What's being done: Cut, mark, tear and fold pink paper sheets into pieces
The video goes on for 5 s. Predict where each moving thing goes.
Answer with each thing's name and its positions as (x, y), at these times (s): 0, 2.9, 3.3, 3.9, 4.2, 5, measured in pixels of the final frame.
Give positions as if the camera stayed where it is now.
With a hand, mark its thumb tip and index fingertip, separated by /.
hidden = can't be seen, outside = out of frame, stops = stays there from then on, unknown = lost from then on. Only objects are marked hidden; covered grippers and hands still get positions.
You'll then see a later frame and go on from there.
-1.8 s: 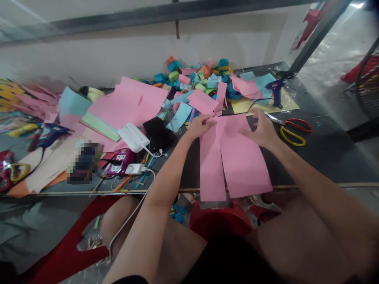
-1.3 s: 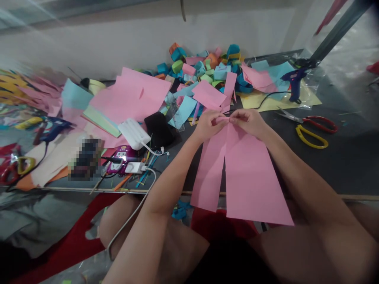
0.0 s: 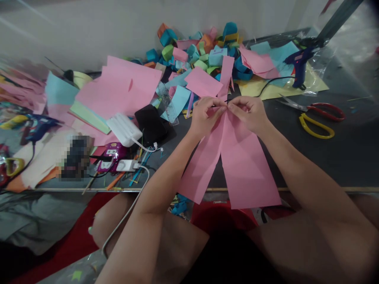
wide pink paper sheet: (236, 158) (228, 129) (231, 125) (231, 122) (230, 121) (244, 111)
left hand: (227, 104)/(223, 107) (204, 102)/(199, 110) (202, 102)/(200, 110) (200, 101)/(194, 110) (200, 101)/(194, 110) (193, 99)/(187, 107)
right hand: (223, 103)/(225, 110) (246, 88)/(253, 101) unknown

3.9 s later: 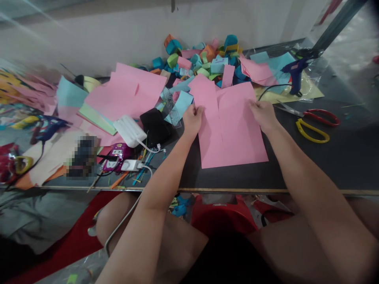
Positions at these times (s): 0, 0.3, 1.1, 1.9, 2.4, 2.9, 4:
wide pink paper sheet: (231, 126) (230, 124) (243, 116) (242, 117) stops
narrow pink paper strip: hidden hidden (203, 122) (205, 130) stops
left hand: (202, 106)/(196, 114) (202, 106)/(196, 114) (195, 104)/(189, 111) (207, 109)/(207, 106) (217, 112)/(216, 114) stops
right hand: (243, 100)/(254, 111) (244, 97)/(254, 112) (250, 93)/(261, 109) (249, 92)/(259, 108) (247, 96)/(256, 110) (247, 98)/(256, 111) (250, 96)/(256, 110)

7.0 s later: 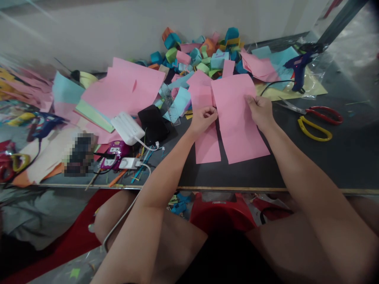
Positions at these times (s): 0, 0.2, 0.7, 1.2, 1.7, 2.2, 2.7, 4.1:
wide pink paper sheet: (239, 118) (239, 118) (237, 117) (235, 116) (238, 115) (232, 113) (229, 109) (209, 140)
left hand: (216, 114)/(213, 117) (216, 116)/(213, 118) (216, 116)/(211, 118) (213, 115)/(210, 118) (206, 110)/(207, 113) (220, 108)/(213, 112) (222, 109)/(212, 94) (200, 105)/(204, 99)
right hand: (244, 94)/(256, 107) (245, 94)/(256, 108) (242, 93)/(254, 108) (241, 93)/(252, 109) (246, 92)/(255, 107) (245, 95)/(252, 108) (233, 109)/(235, 105) (240, 134)/(232, 137)

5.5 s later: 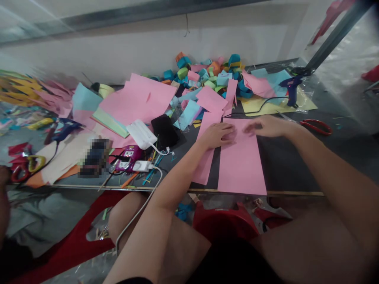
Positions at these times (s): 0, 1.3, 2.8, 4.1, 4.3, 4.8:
wide pink paper sheet: (242, 156) (234, 146) (236, 143) (232, 144) (230, 145) (223, 138)
right hand: (251, 131)/(240, 133) (242, 121)/(236, 118) (250, 124)/(251, 120) (250, 127)/(251, 123) stops

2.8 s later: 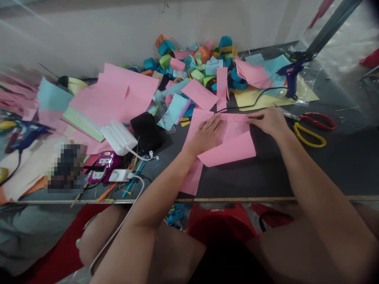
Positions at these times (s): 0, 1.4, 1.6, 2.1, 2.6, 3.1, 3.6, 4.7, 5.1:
wide pink paper sheet: (230, 142) (225, 143) (223, 144) (215, 136) (218, 147) (216, 153) (236, 135) (231, 138) (232, 137)
right hand: (245, 119)/(246, 115) (245, 123)/(246, 118) (245, 123)/(246, 118) (245, 124)/(245, 119) (241, 129)/(245, 122) (246, 161)/(222, 134) (240, 139)/(249, 133) (234, 141)/(241, 124) (238, 140)/(241, 122)

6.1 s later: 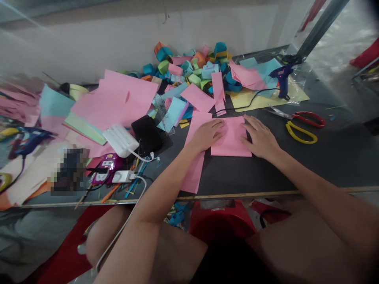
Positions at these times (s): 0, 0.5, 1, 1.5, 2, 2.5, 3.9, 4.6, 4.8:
left hand: (221, 132)/(226, 123) (221, 132)/(225, 123) (221, 132)/(225, 123) (223, 131)/(228, 126) (223, 132)/(224, 129) (222, 130)/(225, 127) (220, 138)/(222, 125) (225, 140)/(224, 124) (225, 140)/(224, 125)
right hand: (241, 137)/(240, 126) (242, 136)/(241, 124) (241, 136)/(242, 123) (242, 130)/(241, 120) (242, 130)/(237, 126) (245, 130)/(238, 124) (224, 142)/(218, 127) (222, 173)/(214, 154) (217, 183)/(207, 161)

